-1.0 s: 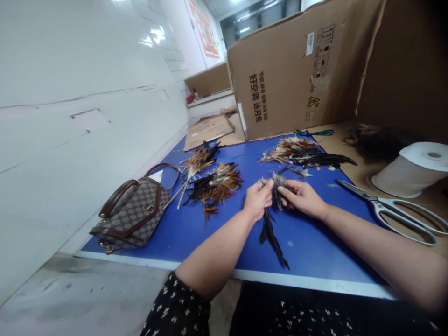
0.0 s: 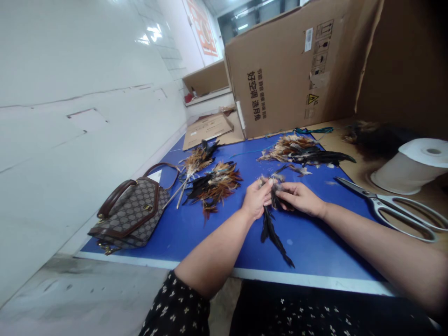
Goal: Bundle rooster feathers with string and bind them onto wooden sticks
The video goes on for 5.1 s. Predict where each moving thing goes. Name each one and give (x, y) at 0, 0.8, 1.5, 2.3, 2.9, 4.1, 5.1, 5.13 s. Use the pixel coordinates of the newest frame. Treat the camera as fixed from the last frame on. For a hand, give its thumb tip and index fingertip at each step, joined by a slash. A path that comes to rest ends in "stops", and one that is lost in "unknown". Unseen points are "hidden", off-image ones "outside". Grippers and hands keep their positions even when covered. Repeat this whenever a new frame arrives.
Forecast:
left hand: (274, 180)/(274, 183) (276, 181)/(276, 185) (270, 177)/(271, 181) (279, 184)/(276, 187) (283, 189)/(283, 194) stops
right hand: (275, 193)/(279, 200) (274, 191)/(281, 201) (275, 190)/(281, 201) (278, 185)/(277, 182) (280, 186)/(274, 182) (280, 189)/(270, 182) (281, 187)/(278, 192) (281, 187)/(278, 191)

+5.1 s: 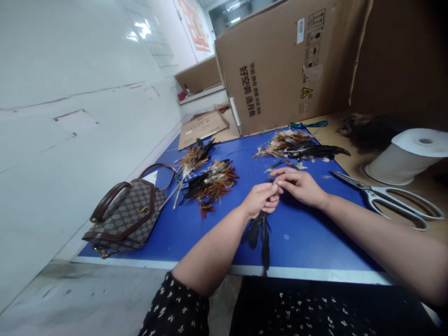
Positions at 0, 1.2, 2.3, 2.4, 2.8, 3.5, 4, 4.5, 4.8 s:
bunch of long black feathers: (260, 226) (264, 219) (258, 206) (255, 210) (251, 208) (258, 215) (258, 216) (259, 219) (261, 219)
piece of teal string: hidden hidden (283, 158) (270, 174) (285, 161) (277, 189) (286, 180) (283, 184) (282, 202)
left hand: (280, 185)/(280, 193) (272, 178)/(274, 187) (245, 169)/(256, 173) (254, 171)/(264, 174) (256, 168)/(260, 177) (272, 177)/(271, 186) (274, 179)/(271, 187) (278, 183)/(276, 192) (277, 185)/(274, 192)
right hand: (277, 183)/(274, 187) (284, 161)/(276, 155) (289, 162)/(290, 166) (282, 179)/(281, 180) (308, 151)/(310, 149) (279, 187)/(285, 196) (290, 177)/(293, 186) (288, 181)/(282, 177) (280, 191)/(270, 181)

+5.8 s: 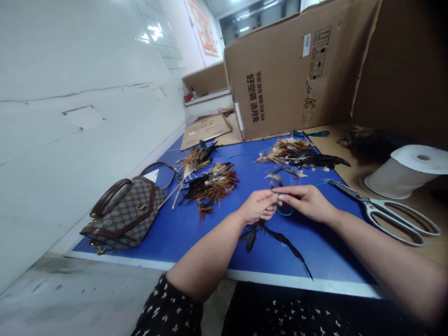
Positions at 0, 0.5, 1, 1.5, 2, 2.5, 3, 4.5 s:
bunch of long black feathers: (259, 227) (260, 226) (256, 220) (257, 219) (257, 225) (262, 231) (274, 221) (270, 231)
piece of teal string: (284, 212) (285, 210) (283, 195) (282, 191) (286, 196) (287, 192) (292, 211) (317, 196)
left hand: (280, 196)/(279, 204) (282, 197)/(282, 203) (270, 185)/(269, 191) (263, 178)/(265, 185) (282, 195)/(278, 203) (285, 197)/(285, 204) (289, 213)/(286, 222) (278, 190)/(278, 193)
right hand: (280, 198)/(272, 191) (281, 193)/(277, 192) (285, 193)/(290, 198) (284, 191)/(288, 196) (288, 199)/(293, 203) (284, 192)/(287, 200) (288, 203)/(294, 211) (275, 201)/(283, 213)

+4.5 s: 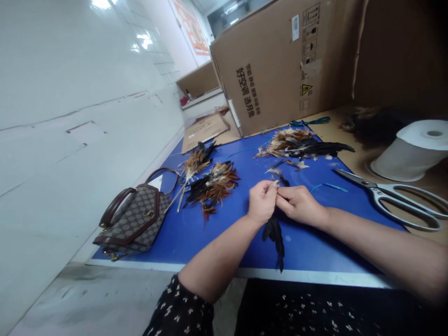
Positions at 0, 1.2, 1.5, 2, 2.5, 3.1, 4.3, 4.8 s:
piece of teal string: (318, 187) (336, 196) (337, 197) (329, 202) (277, 190) (278, 188) (275, 190) (276, 185)
left hand: (278, 184)/(279, 187) (283, 184)/(282, 188) (279, 181)/(279, 185) (274, 180)/(276, 183) (274, 180)/(272, 183) (275, 183)/(271, 187) (273, 179)/(270, 185) (270, 177)/(267, 185)
right hand: (275, 195)/(285, 207) (280, 197)/(286, 206) (281, 193)/(284, 199) (276, 199)/(277, 199) (280, 192)/(281, 195) (281, 191)/(282, 193) (277, 203)/(280, 205) (278, 189)/(283, 190)

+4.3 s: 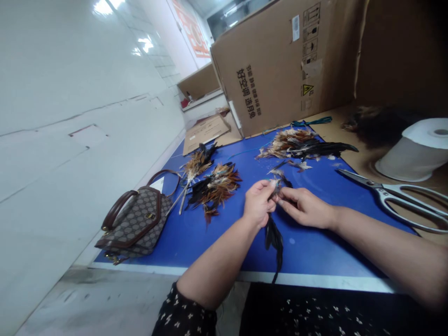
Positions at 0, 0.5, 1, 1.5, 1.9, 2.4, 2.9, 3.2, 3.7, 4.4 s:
bunch of long black feathers: (272, 229) (271, 228) (271, 232) (265, 232) (263, 230) (265, 228) (251, 232) (250, 237) stops
piece of teal string: (277, 191) (278, 187) (277, 189) (277, 192) (276, 189) (278, 186) (285, 193) (288, 191) (286, 186) (282, 188)
left hand: (276, 181)/(273, 187) (272, 179)/(270, 186) (278, 182)/(272, 189) (278, 184)/(271, 187) (276, 183)/(268, 185) (276, 184)/(272, 183) (279, 187)/(274, 194) (288, 201)/(287, 205) (294, 200)/(292, 207) (286, 193)/(284, 199)
right hand: (280, 205)/(283, 207) (281, 190)/(286, 192) (281, 193)/(278, 195) (282, 198)/(281, 203) (285, 197)/(276, 197) (288, 196)/(275, 194) (290, 198)/(298, 204) (291, 188)/(292, 192) (294, 180)/(285, 174) (289, 194)/(284, 196)

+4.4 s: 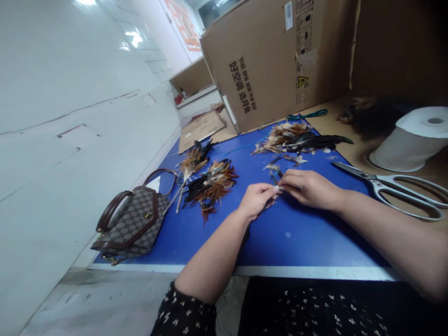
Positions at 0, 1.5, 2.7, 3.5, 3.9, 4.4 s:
bunch of long black feathers: (247, 231) (250, 221) (252, 223) (243, 208) stops
piece of teal string: (277, 183) (278, 182) (284, 179) (288, 180) (297, 187) (297, 188)
left hand: (282, 187)/(280, 194) (275, 181)/(274, 182) (280, 188)/(271, 188) (272, 185)/(274, 184) (278, 187)/(280, 188) (276, 186)/(278, 188)
right hand: (284, 188)/(279, 190) (284, 187)/(281, 188) (280, 187)/(277, 185) (276, 184)/(275, 181) (279, 187)/(280, 187) (276, 183)/(278, 184)

